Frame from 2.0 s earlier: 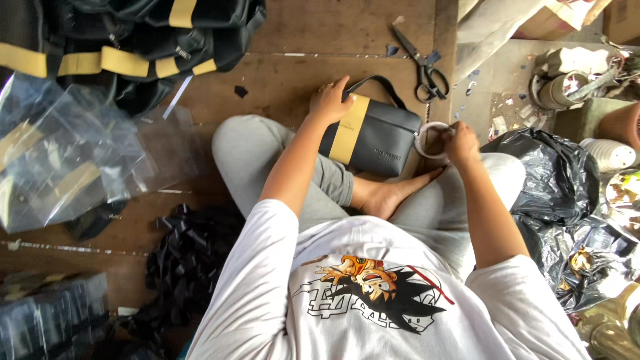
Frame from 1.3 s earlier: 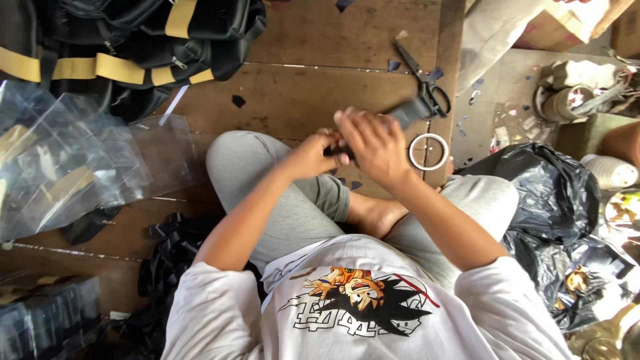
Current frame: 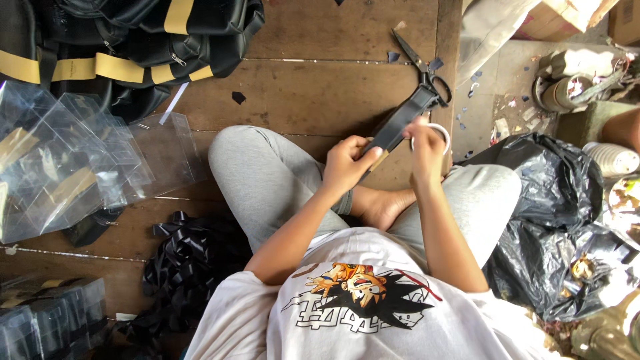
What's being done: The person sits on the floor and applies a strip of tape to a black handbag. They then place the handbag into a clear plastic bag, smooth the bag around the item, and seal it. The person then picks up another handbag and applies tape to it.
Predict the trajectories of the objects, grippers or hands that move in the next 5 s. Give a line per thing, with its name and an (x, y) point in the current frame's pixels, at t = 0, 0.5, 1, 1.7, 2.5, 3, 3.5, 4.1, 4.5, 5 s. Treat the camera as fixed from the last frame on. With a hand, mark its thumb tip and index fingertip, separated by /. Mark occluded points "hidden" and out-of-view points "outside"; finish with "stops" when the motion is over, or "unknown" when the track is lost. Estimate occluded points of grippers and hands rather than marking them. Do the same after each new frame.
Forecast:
black handbag with yellow paper band: (393, 130) (389, 140) (389, 135) (395, 132) (396, 127) (388, 130) (391, 138) (389, 152) stops
left hand: (382, 152)/(374, 148) (365, 164)/(357, 165) (366, 165)/(358, 148) (372, 161)/(373, 142) (381, 159)/(376, 160) (374, 147)/(362, 162) (359, 149)/(359, 130) (361, 157)/(368, 146) (364, 162)/(366, 151) (367, 167)/(371, 156)
right hand: (416, 126)/(403, 134) (407, 108)/(407, 122) (401, 112)/(411, 120) (427, 107)/(419, 98) (423, 97)/(427, 94) (408, 90)/(413, 95) (423, 112)/(429, 93) (418, 113)/(416, 103) (416, 118)/(417, 103) (422, 120)/(421, 104)

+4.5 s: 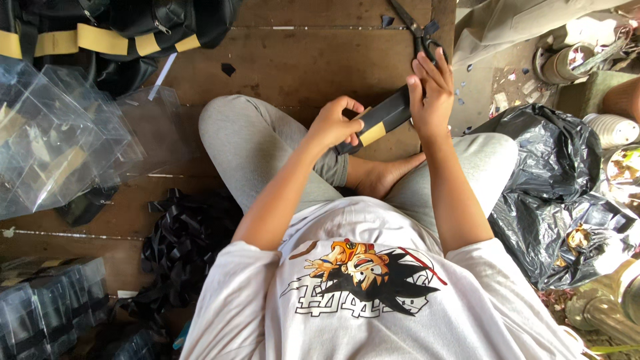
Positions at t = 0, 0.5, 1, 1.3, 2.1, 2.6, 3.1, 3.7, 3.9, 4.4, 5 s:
black handbag with yellow paper band: (383, 118) (388, 118) (375, 92) (378, 93) (360, 108) (361, 74) (384, 110) (376, 93) (374, 99) (372, 94) (365, 86)
left hand: (359, 126)/(361, 115) (362, 131)/(366, 120) (359, 143)/(348, 108) (350, 129)/(349, 98) (317, 90)/(300, 88) (314, 88)/(292, 65) (267, 149)/(264, 69) (303, 101)/(298, 64) (330, 99)/(315, 80) (329, 124)/(291, 97) (311, 154)/(268, 106)
right hand: (412, 76)/(413, 62) (419, 78)/(418, 62) (449, 65)/(443, 45) (410, 28)/(403, 34) (410, 73)/(411, 85) (420, 97)/(439, 49) (483, 132)/(482, 75) (439, 102)/(458, 69) (422, 109)/(444, 92) (388, 99)/(454, 76) (480, 113)/(459, 97)

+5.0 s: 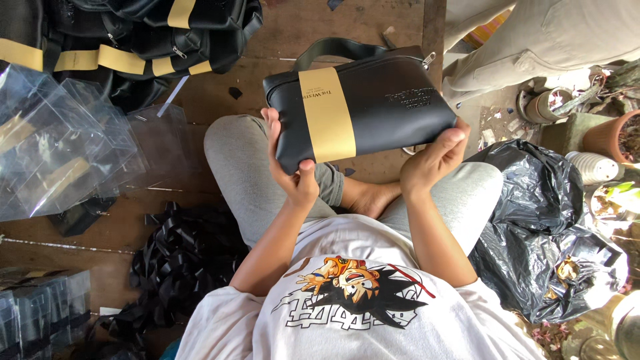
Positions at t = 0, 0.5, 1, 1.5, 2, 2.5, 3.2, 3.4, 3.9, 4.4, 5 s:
black handbag with yellow paper band: (360, 108) (359, 106) (361, 109) (367, 98) (359, 113) (353, 118) (365, 135) (367, 138) (361, 159) (364, 152) (365, 182)
left hand: (310, 165)/(273, 121) (304, 158)/(275, 117) (301, 156)/(289, 118) (302, 109)/(295, 97) (317, 96)/(308, 98) (323, 156)/(312, 110) (324, 145)/(315, 105) (322, 140)/(327, 118) (318, 159)/(328, 147) (317, 149)/(323, 133) (315, 177)/(321, 158)
right hand: (461, 136)/(444, 123) (456, 129)/(458, 92) (457, 125)/(465, 96) (426, 124)/(422, 110) (420, 117)/(426, 105) (377, 152)/(377, 126) (408, 145)/(413, 127) (406, 161)/(406, 139) (402, 187)/(400, 167) (417, 163)/(411, 146) (412, 181)/(415, 151)

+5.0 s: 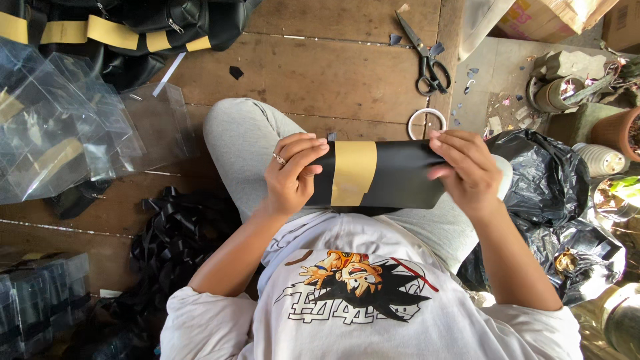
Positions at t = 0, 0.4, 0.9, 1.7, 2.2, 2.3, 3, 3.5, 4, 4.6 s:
black handbag with yellow paper band: (374, 174) (373, 178) (366, 174) (395, 157) (413, 164) (412, 170) (384, 197) (400, 192) (372, 184) (361, 208)
left hand: (320, 167)/(328, 146) (336, 176)/(338, 154) (328, 179)/(327, 160) (354, 195)/(353, 177) (356, 214)/(357, 191) (335, 220)/(339, 197) (289, 228)/(299, 201) (310, 242)/(317, 211) (307, 206)/(316, 182) (321, 200)/(325, 189)
right hand: (425, 174)/(430, 141) (413, 169)/(418, 150) (380, 172)/(381, 159) (364, 181)/(367, 173) (380, 219)/(378, 184) (431, 208)/(442, 163) (470, 221)/(475, 207) (443, 223)/(440, 207) (468, 184)/(420, 157) (411, 232)/(409, 207)

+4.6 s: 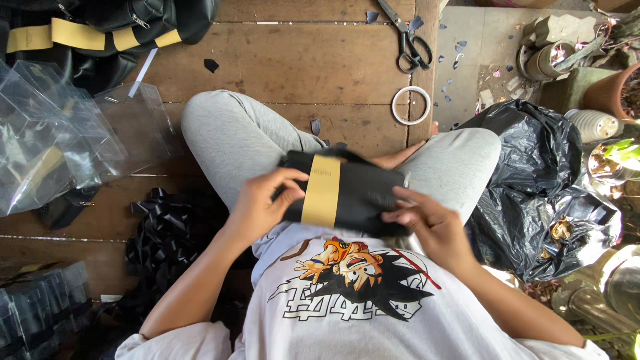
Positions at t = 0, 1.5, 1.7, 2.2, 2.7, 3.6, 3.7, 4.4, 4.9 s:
black handbag with yellow paper band: (345, 194) (352, 168) (351, 169) (355, 171) (362, 144) (361, 133) (359, 133) (344, 90) (345, 96)
white tape roll: (411, 105) (411, 105) (411, 105) (411, 105) (411, 105) (411, 105) (411, 105) (434, 90) (389, 146)
left hand: (303, 190)/(307, 178) (312, 202)/(312, 203) (319, 205)/(318, 196) (315, 206)/(318, 200) (296, 104)/(287, 72) (365, 130)/(363, 127) (362, 126)/(361, 113) (361, 136)/(366, 137) (377, 171)/(380, 158)
right hand: (398, 215)/(395, 189) (386, 199)/(387, 191) (386, 197)/(385, 191) (412, 159)/(427, 128) (415, 101)/(421, 75) (393, 79)/(389, 78) (389, 78)/(387, 78) (421, 108)/(427, 104) (377, 162)/(378, 162)

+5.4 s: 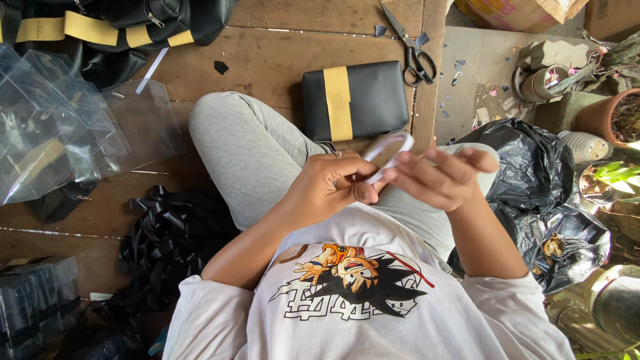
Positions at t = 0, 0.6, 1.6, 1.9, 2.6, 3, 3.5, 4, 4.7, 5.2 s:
black handbag with yellow paper band: (355, 101) (355, 101) (355, 101) (355, 101) (355, 101) (355, 101) (355, 101) (355, 101) (355, 101) (377, 77)
white tape roll: (387, 157) (359, 164) (354, 135) (348, 135) (327, 116) (337, 119) (331, 130) (196, 118) (242, 154) (242, 154)
strip of white tape: hidden hidden hidden (382, 137) (392, 125) (384, 107) (403, 147) (432, 123) (457, 154) (438, 157)
left hand: (382, 196)/(377, 186) (356, 174)/(359, 188) (372, 180)/(372, 169) (362, 165)/(368, 153) (344, 146)/(344, 143) (359, 151)/(353, 156) (350, 159)/(346, 161) (218, 133)/(221, 137) (380, 169)/(377, 140) (404, 124)/(410, 103)
right hand: (395, 160)/(391, 174) (386, 159)/(390, 159) (378, 165)/(388, 145) (393, 130)/(394, 136) (435, 110)/(435, 106) (371, 150)/(361, 151) (365, 149)/(368, 164) (393, 131)/(392, 137) (456, 149)/(462, 142) (437, 164)/(483, 135)

